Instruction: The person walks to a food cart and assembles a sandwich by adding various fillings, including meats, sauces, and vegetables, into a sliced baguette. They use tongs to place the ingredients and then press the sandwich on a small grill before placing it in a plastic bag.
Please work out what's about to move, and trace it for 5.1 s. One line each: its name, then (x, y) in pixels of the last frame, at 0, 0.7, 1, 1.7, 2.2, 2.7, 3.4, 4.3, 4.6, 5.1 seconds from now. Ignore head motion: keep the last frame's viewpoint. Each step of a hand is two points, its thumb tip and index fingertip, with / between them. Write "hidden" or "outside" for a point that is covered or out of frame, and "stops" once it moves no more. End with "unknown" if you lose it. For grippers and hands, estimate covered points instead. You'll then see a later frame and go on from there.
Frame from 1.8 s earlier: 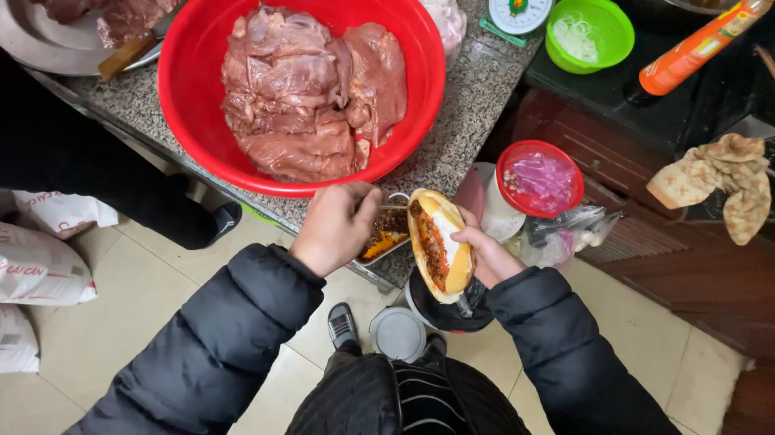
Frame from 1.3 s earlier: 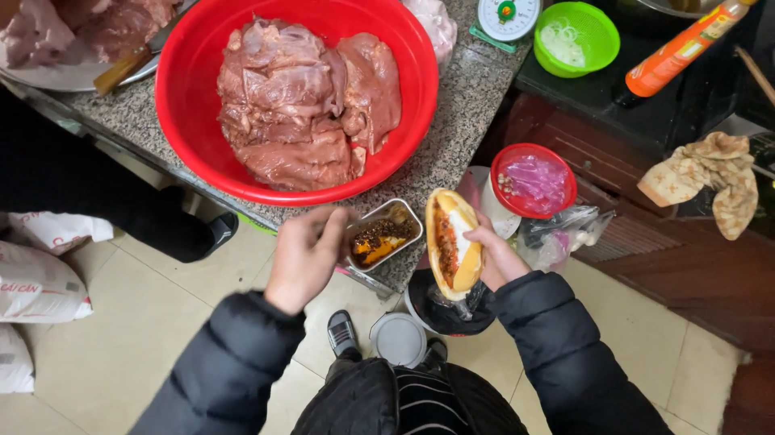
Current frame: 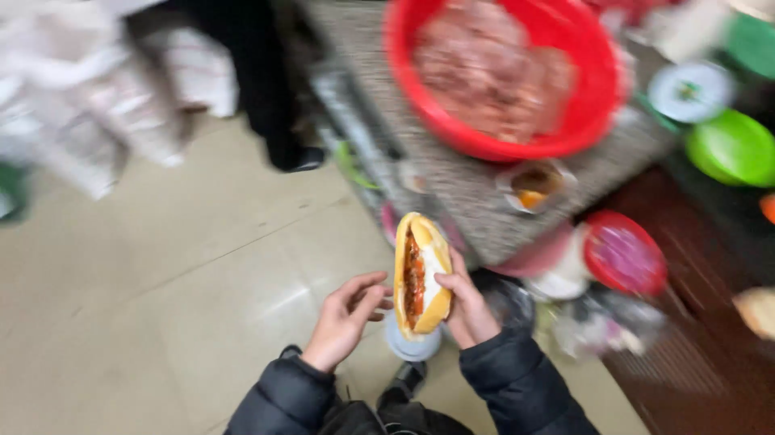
filled baguette: (421, 274) outside outside outside outside outside outside outside outside outside
left hand: (379, 291)/(385, 277) outside outside outside outside outside outside outside outside outside
right hand: (437, 276)/(434, 241) outside outside outside outside outside outside outside outside outside

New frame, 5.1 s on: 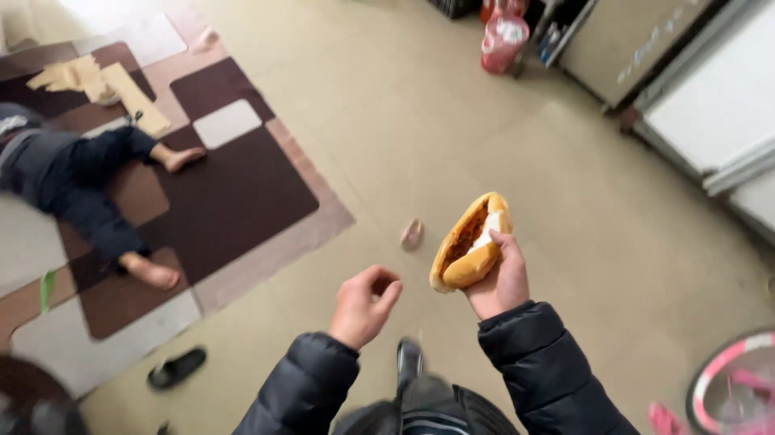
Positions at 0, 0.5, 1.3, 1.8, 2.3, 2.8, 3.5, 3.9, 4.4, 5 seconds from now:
filled baguette: (471, 243) (391, 21) outside outside outside outside outside outside outside outside
left hand: (397, 286)/(397, 280) (325, 36)/(334, 37) outside outside outside outside outside outside outside outside
right hand: (491, 226)/(481, 221) outside/(398, 11) outside outside outside outside outside outside outside outside

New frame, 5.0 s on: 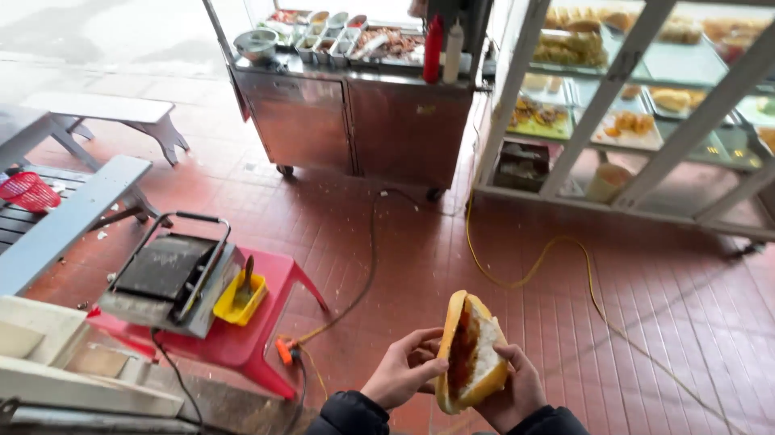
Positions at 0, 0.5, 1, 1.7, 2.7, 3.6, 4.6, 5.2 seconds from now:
filled baguette: (471, 352) (416, 169) (388, 95) (397, 44) (390, 37) outside (310, 3) (309, 4)
metal serving tongs: hidden (389, 55) (389, 55) (389, 55) (361, 29) (273, 8) (272, 9) outside
left hand: (446, 361)/(446, 333) (403, 177)/(399, 168) (377, 99)/(374, 99) (377, 54)/(372, 45) (354, 40)/(351, 33) (270, 13)/(267, 14) (270, 15)/(268, 14) outside
right hand: (493, 347)/(462, 339) (427, 159)/(408, 167) (393, 85)/(380, 92) (402, 34)/(399, 44) (396, 28)/(393, 39) outside outside/(312, 4) outside/(310, 5)

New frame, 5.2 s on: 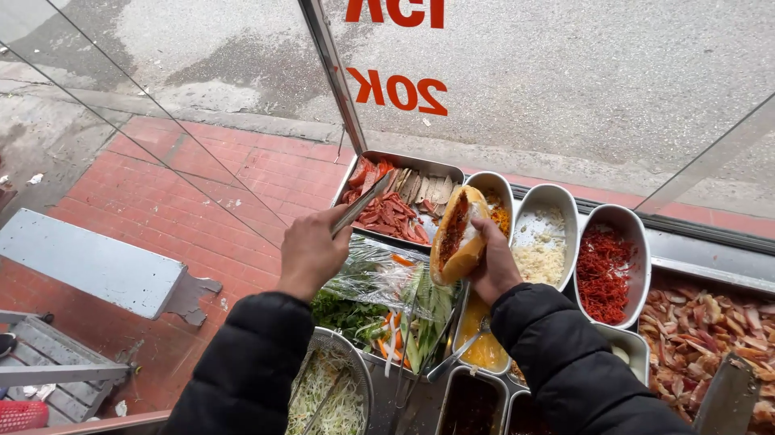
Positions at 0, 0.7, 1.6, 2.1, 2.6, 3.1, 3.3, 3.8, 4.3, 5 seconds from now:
filled baguette: (460, 234) (434, 243) (469, 232) (477, 229) (467, 234) (500, 241) (508, 237) (487, 229) (466, 241) (499, 240)
metal serving tongs: (361, 203) (400, 274) (384, 190) (391, 188) (425, 263) (413, 213) (428, 203) (432, 274) (423, 282) (408, 200)
pink ham slice: (389, 179) (432, 229) (470, 216) (480, 213) (466, 216) (506, 222) (514, 217) hidden hidden hidden
pale pork slice: hidden hidden hidden (413, 166) (456, 240) (493, 247) (501, 241) hidden hidden hidden
pale pork slice: hidden hidden hidden hidden hidden hidden (447, 189) (471, 241) (454, 247) (491, 248)
left hand: (351, 231)/(350, 212) (388, 306)/(383, 257) (381, 221)/(377, 201) (385, 215)/(384, 198) (407, 299)/(404, 261) (416, 232)/(411, 213) (416, 238)/(415, 214) (403, 313)/(405, 281) (409, 319)/(407, 278) (404, 223)/(400, 208)
right hand: (466, 214)/(461, 224) (449, 227)/(429, 221) (481, 211)/(471, 217) (490, 207)/(481, 215) (474, 232)/(473, 223) (513, 223)/(502, 226) (524, 219)/(510, 225) (500, 229)/(493, 219) (476, 239)/(474, 227) (511, 223)/(500, 226)

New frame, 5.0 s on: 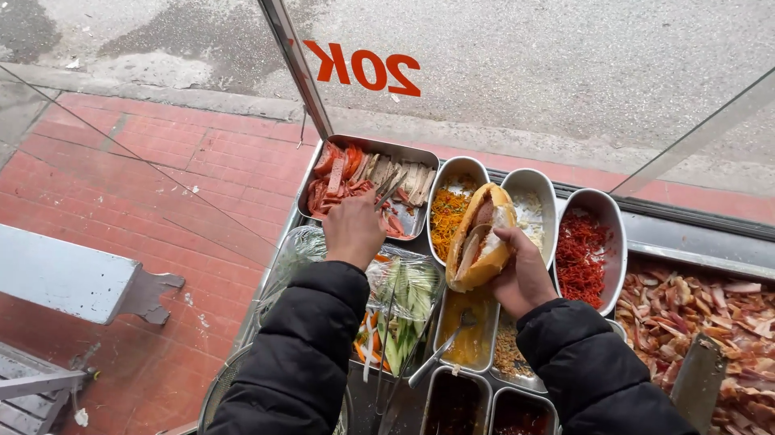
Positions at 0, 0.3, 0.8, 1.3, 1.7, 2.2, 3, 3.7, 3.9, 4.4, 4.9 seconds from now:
filled baguette: (481, 237) (477, 233) (474, 235) (486, 237) (475, 233) (475, 234) (477, 234) (484, 232) (485, 235) (489, 237) (463, 249)
metal serving tongs: (381, 193) (381, 195) (374, 209) (397, 209) (408, 216) (400, 213) (400, 212) (400, 208) (403, 210) (400, 208) (428, 278)
pale pork slice: hidden hidden hidden hidden hidden hidden hidden hidden (420, 188) (427, 183) (467, 234)
left hand: (378, 217)/(373, 201) (371, 222)/(370, 204) (363, 233)/(362, 212) (393, 238)/(391, 218) (396, 248)/(397, 229) (405, 243)/(392, 221) (390, 237)/(389, 221) (391, 235)/(390, 222) (398, 236)/(395, 221) (392, 236)/(396, 216) (419, 310)/(410, 269)
right hand: (494, 220)/(481, 221) (490, 219)/(477, 218) (488, 218)/(475, 219) (499, 219)/(488, 221) (490, 216)/(478, 218) (490, 217)/(477, 219) (494, 214)/(479, 218) (501, 212)/(484, 216) (503, 213)/(485, 218) (506, 220)/(489, 220) (485, 244)/(465, 231)

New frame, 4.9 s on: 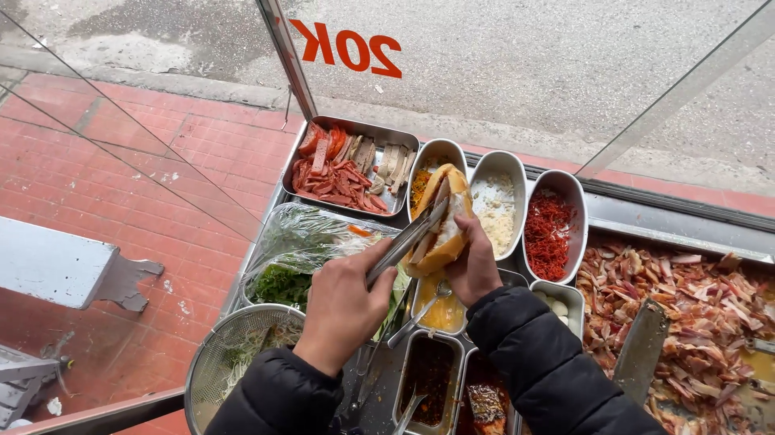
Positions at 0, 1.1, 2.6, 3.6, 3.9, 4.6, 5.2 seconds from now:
filled baguette: (437, 221) (505, 203) (490, 200) (494, 209) (488, 222) (501, 227) (583, 239)
metal serving tongs: (403, 244) (421, 178) (405, 193) (459, 246) (456, 247) (484, 251) (486, 224)
pale pork slice: (440, 203) (505, 189) (487, 186) hidden hidden hidden hidden
bunch of orange shredded topping: hidden (455, 174) (455, 174) (504, 200) (496, 214) (516, 213) (584, 232)
left hand: (395, 272)/(387, 237) (412, 202)/(412, 187) (395, 222)/(396, 197) (433, 290)/(435, 252) (437, 281)/(438, 239) (455, 291)/(465, 255) (470, 246)/(463, 224)
right hand: (457, 215)/(440, 205) (524, 186)/(510, 188) (503, 181)/(510, 183) (515, 209)/(500, 197) (505, 224)/(491, 209) (522, 223)/(504, 213) (609, 233)/(592, 223)

